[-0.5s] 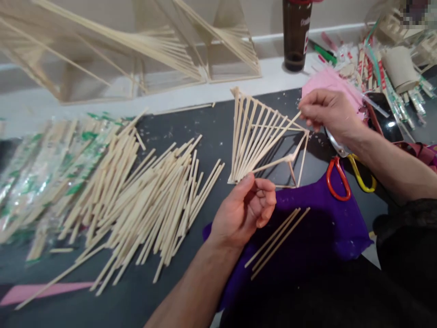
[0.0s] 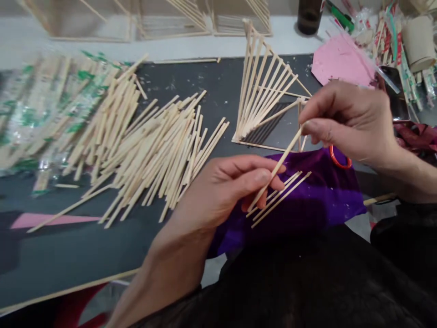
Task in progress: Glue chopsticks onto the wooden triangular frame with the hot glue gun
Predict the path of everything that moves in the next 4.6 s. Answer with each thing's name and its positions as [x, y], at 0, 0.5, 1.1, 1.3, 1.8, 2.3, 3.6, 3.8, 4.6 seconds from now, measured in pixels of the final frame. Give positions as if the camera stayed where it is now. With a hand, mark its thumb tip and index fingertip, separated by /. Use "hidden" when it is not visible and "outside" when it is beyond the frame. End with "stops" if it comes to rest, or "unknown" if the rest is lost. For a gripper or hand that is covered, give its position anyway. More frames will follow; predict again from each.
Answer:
wooden chopstick: [275, 169] [269, 193] [257, 200] [256, 202] [249, 203] outside [214, 157] [214, 158] [267, 219]
wooden chopstick: hidden hidden hidden hidden hidden [141, 128] [225, 128] [224, 127] [243, 126]
left hand: [273, 171]/[281, 169] [269, 202]/[278, 200] [259, 205]/[267, 202] [261, 205]/[268, 202] [256, 208]/[263, 206] [124, 169]/[149, 160] [228, 153]/[229, 138] [230, 154]/[231, 140] [233, 167]/[239, 158]
right hand: [301, 126]/[304, 131] [285, 135]/[265, 135] [202, 141]/[212, 144] [211, 143]/[219, 143] [187, 142]/[198, 144] [134, 151]/[168, 154] [232, 148]/[227, 151] [233, 150]/[229, 152] [230, 151]/[238, 155]

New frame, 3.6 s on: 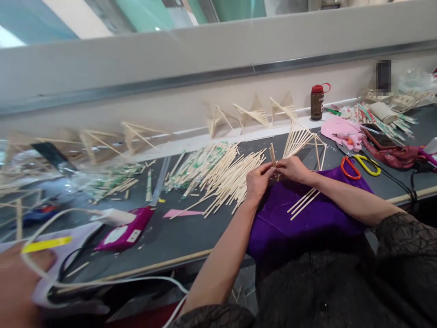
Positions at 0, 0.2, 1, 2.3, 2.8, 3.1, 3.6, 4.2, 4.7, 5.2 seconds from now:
wooden chopstick: [272, 162] [272, 162] [300, 195] stops
wooden chopstick: [274, 158] [273, 157] [286, 146] [280, 151] [284, 156] [287, 160] [267, 148] [257, 146] [298, 167] [282, 179]
left hand: [276, 168]/[275, 164] [276, 169]/[276, 164] [279, 170]/[281, 169] [284, 175]/[287, 176] [287, 177]/[290, 180] [288, 179]/[292, 182] [285, 156]/[290, 157] [298, 174]/[296, 168] [293, 189]/[296, 194] [275, 199]/[280, 199]
right hand: [277, 169]/[273, 172] [277, 169]/[274, 173] [281, 154]/[284, 157] [279, 159]/[276, 163] [285, 163]/[281, 167] [286, 163]/[285, 167] [278, 169]/[269, 158] [280, 201]/[266, 178] [329, 143]/[322, 129] outside/[400, 45]

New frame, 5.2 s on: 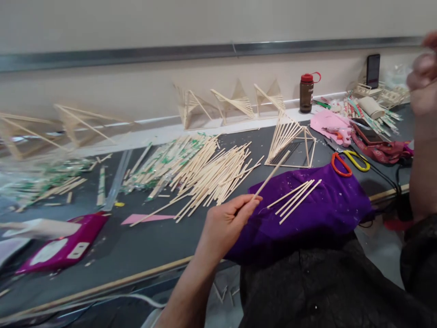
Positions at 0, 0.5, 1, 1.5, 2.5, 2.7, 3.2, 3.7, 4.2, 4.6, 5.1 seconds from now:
wooden chopstick: [269, 178] [299, 160] [319, 102] [300, 132] [290, 133] [289, 134] [290, 134] [289, 135] [289, 139] stops
left hand: [261, 201]/[266, 201] [283, 180]/[289, 180] [284, 181]/[287, 180] [273, 155]/[286, 153] [277, 144]/[285, 149] [277, 144]/[286, 148] [279, 142]/[286, 149] stops
right hand: outside/[403, 30] [319, 136]/[321, 134] [336, 81]/[340, 82] [303, 113]/[306, 112] [300, 118]/[304, 118] [299, 119]/[303, 119] [299, 120]/[302, 121] [300, 120]/[301, 123] [300, 127]/[299, 129] stops

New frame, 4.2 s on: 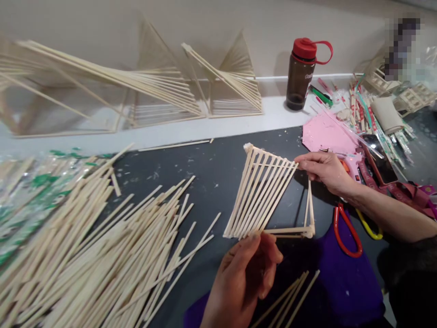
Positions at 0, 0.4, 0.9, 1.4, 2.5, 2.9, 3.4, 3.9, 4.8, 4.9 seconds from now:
left hand: [266, 230]/[274, 245] [266, 231]/[275, 247] [263, 233]/[276, 247] [263, 233]/[274, 249] [264, 233]/[274, 249] [266, 233]/[275, 250] [266, 235]/[277, 251] [266, 234]/[277, 251] [271, 237]/[281, 242] [273, 237]/[281, 244]

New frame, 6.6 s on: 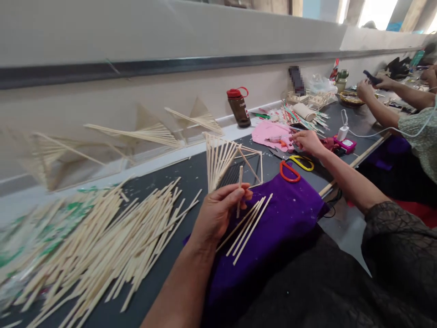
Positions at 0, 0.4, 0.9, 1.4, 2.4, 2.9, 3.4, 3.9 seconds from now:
wooden chopstick: [240, 191] [239, 194] [239, 194] [237, 193] [224, 192] [224, 195] [225, 195] [227, 194]
pink hot glue gun: [281, 143] [281, 143] [284, 144] [281, 129] [271, 153] [270, 155] stops
left hand: [249, 192]/[248, 188] [247, 191]/[248, 188] [247, 191]/[247, 188] [245, 191]/[245, 188] [227, 182]/[239, 182] [226, 183]/[240, 185] [226, 184]/[241, 186] [230, 183]/[244, 186]
right hand: [296, 139]/[291, 143] [288, 145]/[291, 146] [289, 141]/[291, 147] [283, 131]/[287, 135] [272, 160]/[273, 164] [271, 166]/[273, 171] stops

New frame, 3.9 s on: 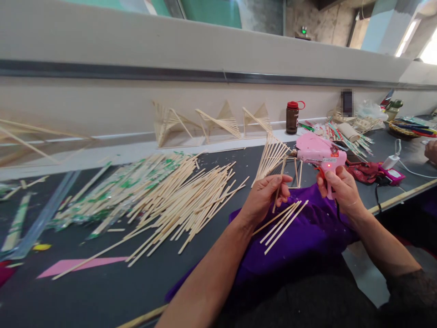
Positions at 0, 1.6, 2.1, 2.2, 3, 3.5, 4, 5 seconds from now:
wooden chopstick: [279, 185] [269, 179] [270, 179] [270, 180] [271, 181] [271, 181] [274, 181] [275, 183]
pink hot glue gun: [326, 159] [309, 146] [309, 147] [309, 147] [309, 147] [313, 144] [338, 147] [324, 155]
left hand: [286, 176]/[292, 183] [271, 171]/[276, 184] unknown
right hand: [324, 170]/[322, 178] [307, 151]/[309, 159] [307, 153]/[308, 160] [307, 153]/[308, 160] [307, 153]/[309, 159] [310, 148]/[312, 155] [334, 151]/[336, 156] [327, 158]/[331, 160]

